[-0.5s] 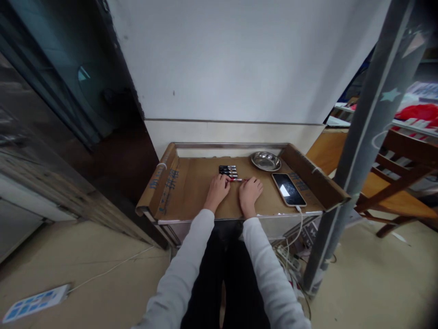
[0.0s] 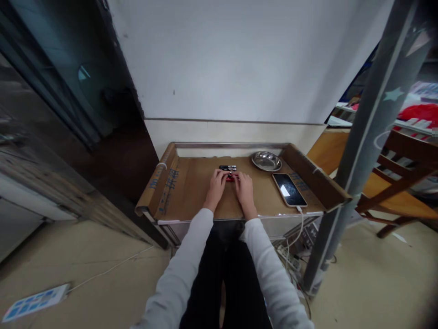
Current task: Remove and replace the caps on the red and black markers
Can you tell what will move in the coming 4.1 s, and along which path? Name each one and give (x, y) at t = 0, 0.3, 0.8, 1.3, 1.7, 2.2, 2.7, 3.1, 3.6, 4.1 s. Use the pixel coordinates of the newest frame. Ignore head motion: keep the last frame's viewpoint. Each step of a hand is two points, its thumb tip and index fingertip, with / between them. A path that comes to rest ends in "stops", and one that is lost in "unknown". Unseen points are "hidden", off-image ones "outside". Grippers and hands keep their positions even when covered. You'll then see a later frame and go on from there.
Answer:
red marker: (229, 178) (230, 177) (233, 179) (232, 176) (228, 175) (209, 172) (203, 174) stops
left hand: (226, 176)/(230, 173) (227, 176)/(230, 174) (231, 183)/(234, 177) (229, 179)/(232, 176) (227, 177)/(231, 173) (210, 176)/(212, 172) (222, 180)/(225, 176) (227, 181)/(227, 180) stops
right hand: (235, 177)/(233, 176) (234, 177)/(232, 176) (242, 177)/(240, 177) (247, 178)/(244, 178) (238, 179)/(236, 169) (238, 181)/(234, 174) (238, 181)/(237, 178) (233, 182)/(235, 180) (233, 180)/(234, 180) (238, 178)/(237, 179)

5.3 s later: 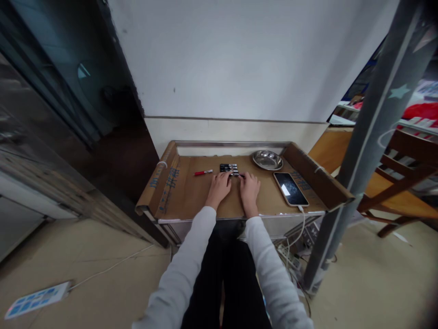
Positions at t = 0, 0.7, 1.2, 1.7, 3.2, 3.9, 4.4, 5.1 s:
black marker: (233, 175) (228, 177) (205, 175) stops
left hand: (230, 180)/(233, 173) (230, 178)/(230, 176) (210, 177)/(209, 172) (213, 177)/(212, 170) (227, 178)/(227, 177) (228, 177)/(232, 173) (231, 180)/(232, 171) (231, 179)/(230, 176)
right hand: (242, 177)/(241, 176) (235, 179)/(231, 172) (240, 180)/(240, 175) (238, 181)/(237, 175) (237, 179)/(237, 179) (233, 179)/(231, 177) (242, 177)/(241, 177) (241, 177)/(239, 176)

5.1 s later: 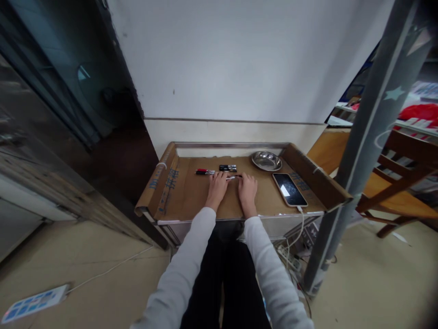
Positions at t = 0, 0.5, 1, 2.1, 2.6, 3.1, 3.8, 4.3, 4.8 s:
black marker: (231, 177) (222, 175) (205, 177) stops
left hand: (231, 180)/(230, 177) (226, 177)/(227, 173) (209, 180)/(209, 176) (228, 179)/(231, 171) (228, 180)/(231, 171) (228, 178)/(229, 177) (225, 179)/(225, 176) (226, 177)/(227, 177) (228, 177)/(229, 175)
right hand: (240, 178)/(238, 177) (232, 182)/(231, 169) (238, 182)/(239, 173) (239, 178)/(237, 174) (239, 178)/(238, 173) (238, 177)/(238, 176) (238, 177)/(239, 177) (238, 177)/(238, 177) (236, 176)/(234, 175)

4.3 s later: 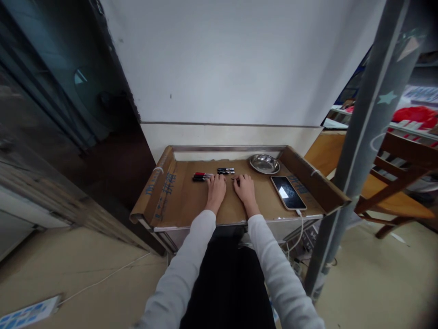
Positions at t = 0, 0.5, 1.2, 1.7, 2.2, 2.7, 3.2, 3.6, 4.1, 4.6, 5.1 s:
black marker: (226, 173) (226, 173) (226, 173) (226, 173) (226, 173) (228, 176) (230, 174) (230, 178) (225, 178) (217, 177) (201, 184)
left hand: (225, 181)/(225, 181) (226, 181)/(227, 179) (227, 179)/(228, 179) (228, 180)/(229, 178) (226, 180)/(230, 178) (229, 180)/(230, 175) (229, 182)/(229, 174) (230, 182)/(229, 179) (228, 181)/(229, 178) (223, 178)/(223, 175) (204, 186)/(206, 182)
right hand: (236, 181)/(236, 180) (234, 180)/(233, 179) (235, 179)/(233, 179) (235, 179)/(231, 178) (235, 178)/(231, 176) (233, 181)/(229, 178) (240, 179)/(239, 178) (242, 180)/(241, 180) (235, 182)/(232, 175) (234, 187)/(228, 169) (237, 183)/(236, 173)

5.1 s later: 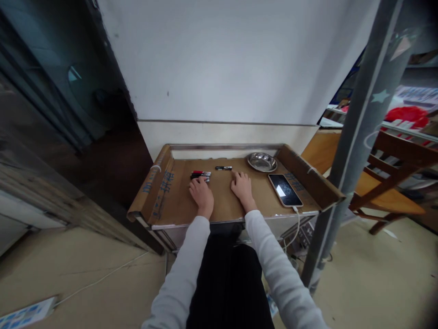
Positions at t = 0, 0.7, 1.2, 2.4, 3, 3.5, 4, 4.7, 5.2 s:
black marker: (224, 168) (224, 168) (224, 168) (224, 168) (224, 168) (224, 168) (224, 168) (233, 176) (228, 177)
left hand: (203, 184)/(204, 180) (223, 173)/(224, 170) (222, 172)/(219, 172) (228, 178)/(227, 178) (226, 176)/(226, 174) (224, 175)/(226, 174) (223, 177)/(230, 171) (233, 178)/(233, 176) (227, 181)/(230, 178)
right hand: (235, 181)/(234, 171) (236, 177)/(234, 172) (233, 176)/(233, 173) (232, 177)/(232, 174) (233, 174)/(232, 174) (231, 176)/(229, 175) (233, 177)/(231, 176) (244, 177)/(242, 177) (237, 179)/(234, 179)

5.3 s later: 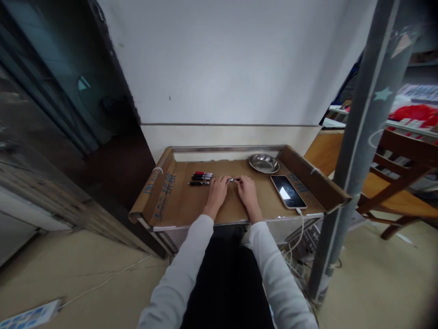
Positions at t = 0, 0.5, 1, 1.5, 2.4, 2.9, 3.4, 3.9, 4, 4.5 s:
black marker: (228, 180) (210, 180) (208, 182) (198, 187) (232, 172) (221, 170) (223, 174) stops
left hand: (229, 183)/(232, 180) (216, 183)/(217, 179) (214, 188)/(217, 183) (199, 191)/(197, 184) (232, 173)/(231, 166) (218, 168)/(217, 166) (221, 178)/(224, 176) (227, 181)/(227, 180) (224, 179)/(223, 178) (206, 181)/(205, 179)
right hand: (238, 181)/(234, 180) (236, 184)/(235, 171) (238, 185)/(236, 180) (238, 185)/(233, 184) (235, 169)/(232, 169) (238, 171)/(237, 167) (230, 183)/(230, 176) (234, 182)/(230, 180) (234, 180)/(230, 179) (240, 179)/(234, 177)

